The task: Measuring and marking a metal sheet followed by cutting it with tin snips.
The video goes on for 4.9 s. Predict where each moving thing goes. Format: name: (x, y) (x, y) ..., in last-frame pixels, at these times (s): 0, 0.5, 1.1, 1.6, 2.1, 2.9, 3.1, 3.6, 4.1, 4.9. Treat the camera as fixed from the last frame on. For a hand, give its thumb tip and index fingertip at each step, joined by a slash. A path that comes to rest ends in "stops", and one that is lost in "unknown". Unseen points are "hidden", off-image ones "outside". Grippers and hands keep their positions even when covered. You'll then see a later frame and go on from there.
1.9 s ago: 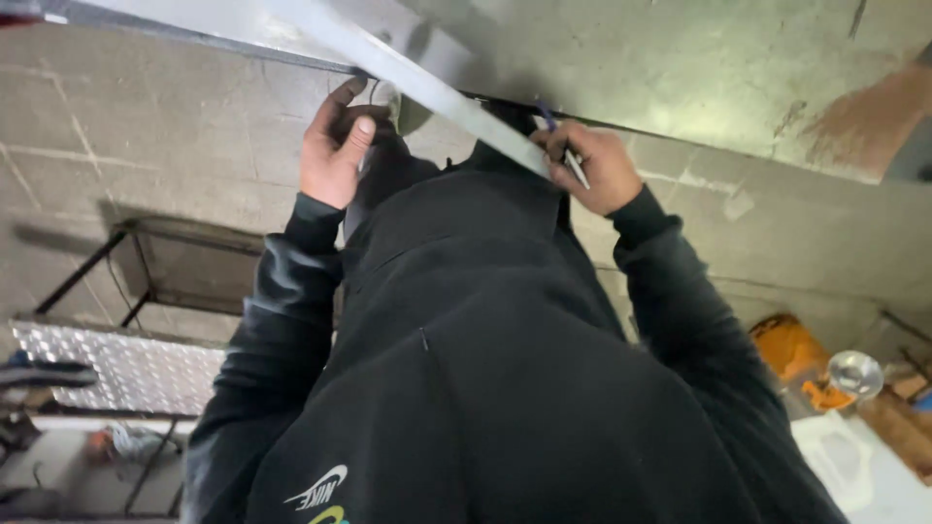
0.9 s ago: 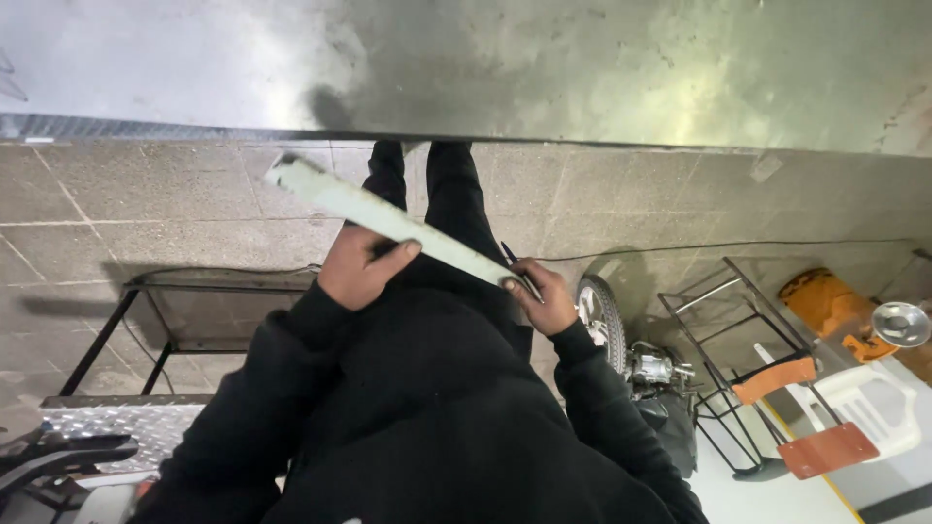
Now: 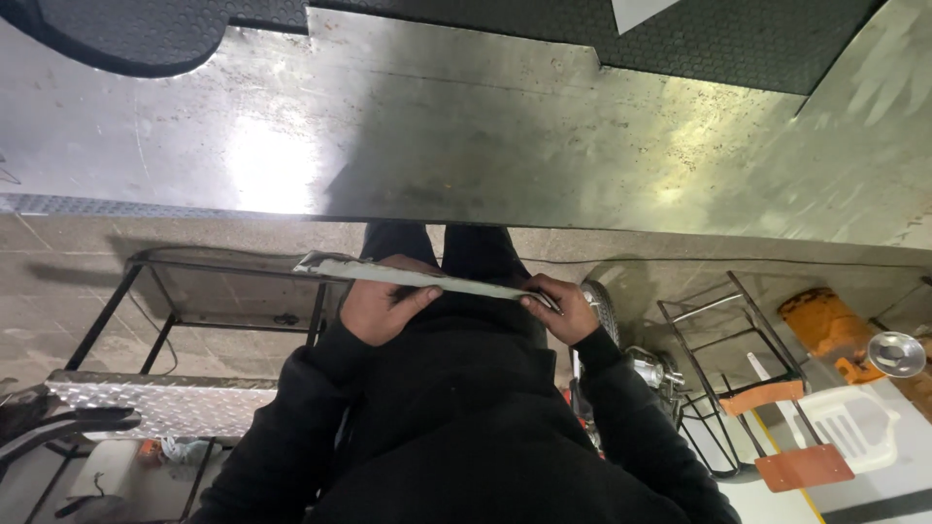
long pale metal ruler: (422, 279) (420, 234) (471, 207) (480, 222) (490, 238) (494, 238) (495, 240) (500, 241) (499, 243) (511, 264)
blue and silver pen: (545, 300) (527, 320) (481, 345) (470, 344) (476, 347) (481, 345) (481, 340) (495, 342) (493, 344) (534, 327)
left hand: (434, 293)/(435, 279) (447, 270)/(437, 247) (503, 258)/(544, 195) (497, 260)/(544, 176) (500, 261)/(553, 164) (503, 263)/(555, 172) (497, 259)/(556, 168) (505, 257)/(555, 159) (504, 254)/(555, 160) (504, 247)/(545, 155)
right hand: (522, 301)/(523, 291) (510, 311)/(510, 296) (471, 346)/(470, 334) (461, 347)/(466, 334) (466, 346)/(460, 333) (471, 345)/(465, 333) (470, 341)/(470, 331) (482, 344)/(479, 330) (483, 345)/(481, 330) (532, 338)/(530, 308)

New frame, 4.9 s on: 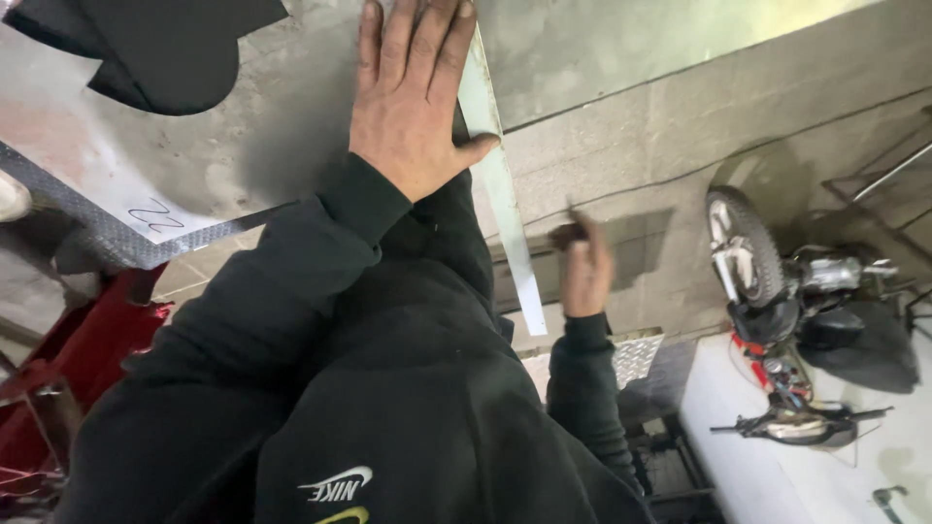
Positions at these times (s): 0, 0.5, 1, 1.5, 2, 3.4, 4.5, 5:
long pale metal ruler: (492, 153) (479, 161) (481, 156) (486, 158) (490, 154) (488, 149) (489, 153) (433, 135)
blue and silver pen: (578, 230) (517, 40) (532, 91) (517, 32) (550, 151) outside (524, 237) (484, 239)
left hand: (489, 141)/(460, 12) (483, 140)/(449, 11) (478, 139)/(446, 13) (484, 137)/(450, 14) (480, 134)/(454, 14) (486, 138)/(458, 16) (479, 128)/(453, 13) (429, 104)/outside
right hand: (575, 240)/(571, 212) (501, 35)/(508, 6) (514, 86)/(517, 73) (499, 30)/outside (531, 144)/(530, 132) outside (506, 229)/(503, 225) (469, 228)/(465, 225)

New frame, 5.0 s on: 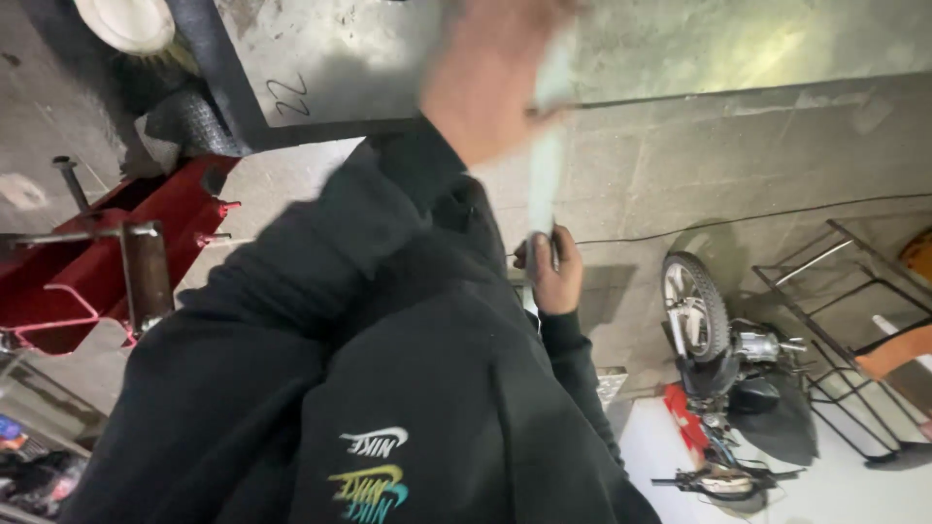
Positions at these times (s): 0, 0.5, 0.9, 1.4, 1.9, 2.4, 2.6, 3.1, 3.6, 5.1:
long pale metal ruler: (548, 138) (522, 80) (531, 93) (530, 100) (530, 96) (536, 99) (535, 101) (538, 101) (534, 103) (542, 107)
blue and silver pen: (555, 247) (533, 195) (542, 190) (547, 197) (545, 197) (545, 201) (546, 200) (547, 201) (544, 201) (620, 35)
left hand: (569, 106)/(574, 6) (474, 74)/(525, 17) (472, 91)/(523, 49) (467, 101)/(519, 63) (476, 98)/(531, 59) (487, 100)/(544, 62) stops
right hand: (543, 235)/(537, 232) (519, 194)/(514, 190) (527, 187)/(522, 183) (531, 195)/(528, 192) (528, 194)/(525, 190) (530, 198)/(528, 195) (530, 198)/(524, 197) (532, 200)/(527, 197) (529, 198)/(523, 198) (599, 7)/(604, 12)

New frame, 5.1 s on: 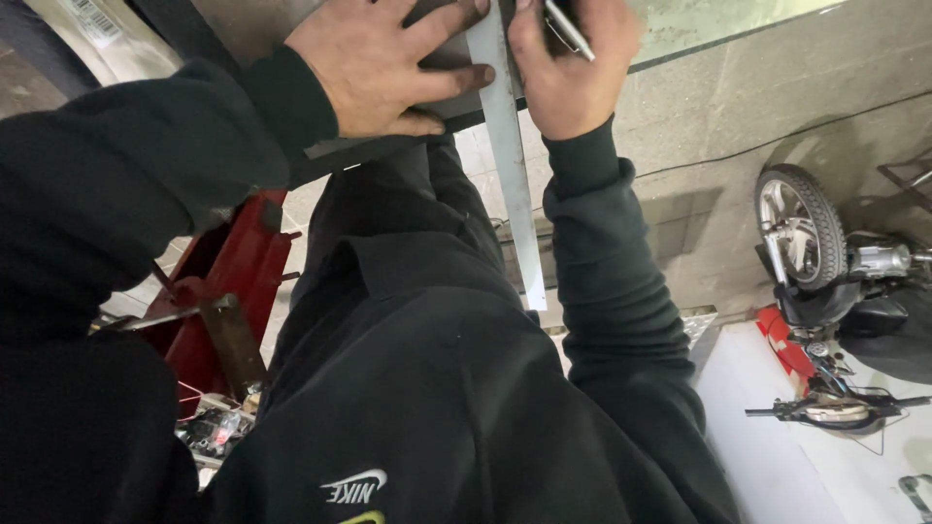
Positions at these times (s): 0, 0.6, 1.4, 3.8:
long pale metal ruler: (499, 114) (502, 103) (507, 115) (918, 0)
blue and silver pen: (562, 23) (559, 145) (558, 40) outside
left hand: (433, 122)/(479, 67) (433, 111)/(485, 53) (441, 108)/(485, 60) (173, 258)/(151, 198)
right hand: outside (545, 137)/(545, 124) (528, 6)/(538, 9) (858, 121)/outside

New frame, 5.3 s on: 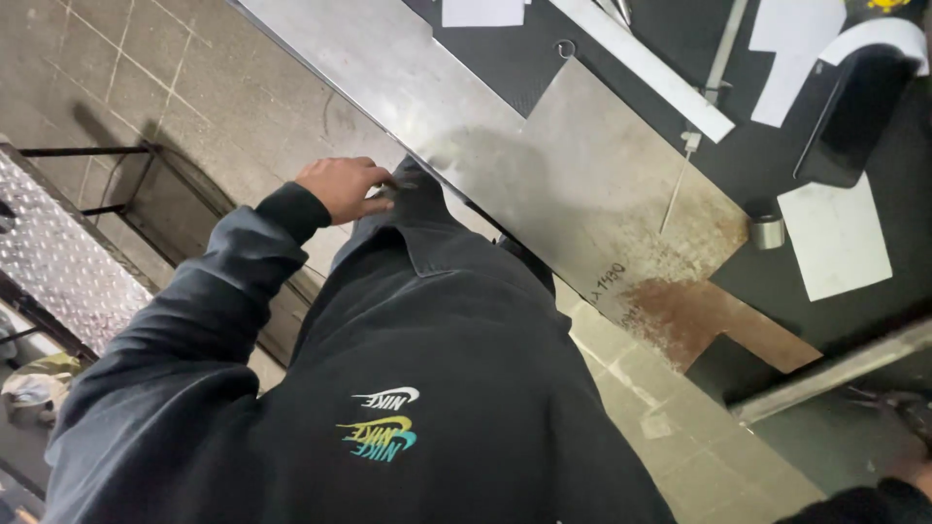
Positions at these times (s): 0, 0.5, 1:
tin snips with dark handles: hidden outside (459, 300)
left hand: (389, 206)/(389, 184) (411, 212)/(416, 191) (464, 300)/(488, 275)

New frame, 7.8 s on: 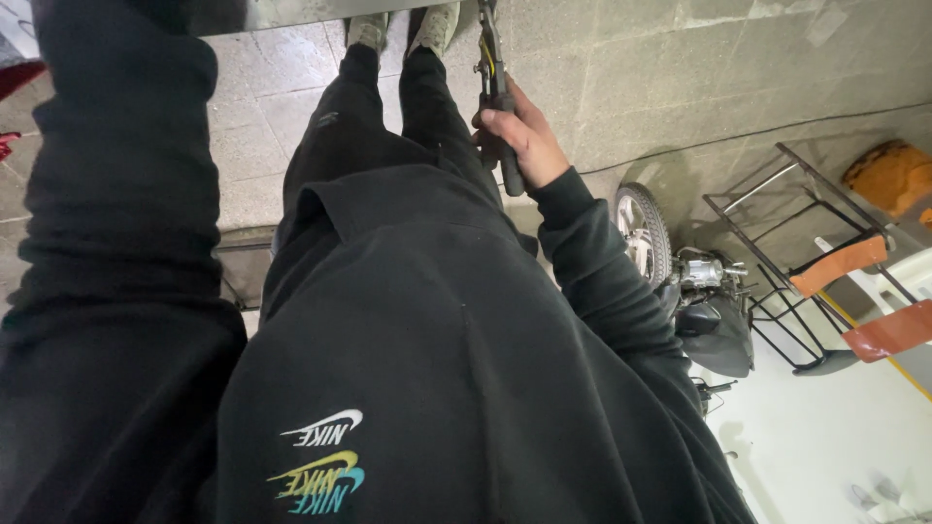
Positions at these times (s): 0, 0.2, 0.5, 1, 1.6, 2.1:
tin snips with dark handles: (497, 87) (493, 86) (485, 80) (479, 77) (485, 74) (481, 67)
right hand: (491, 115)/(485, 77) (485, 115)/(479, 84) (476, 111)/(483, 68) (474, 134)/(500, 72) (470, 147)/(504, 79) (465, 140)/(499, 66)

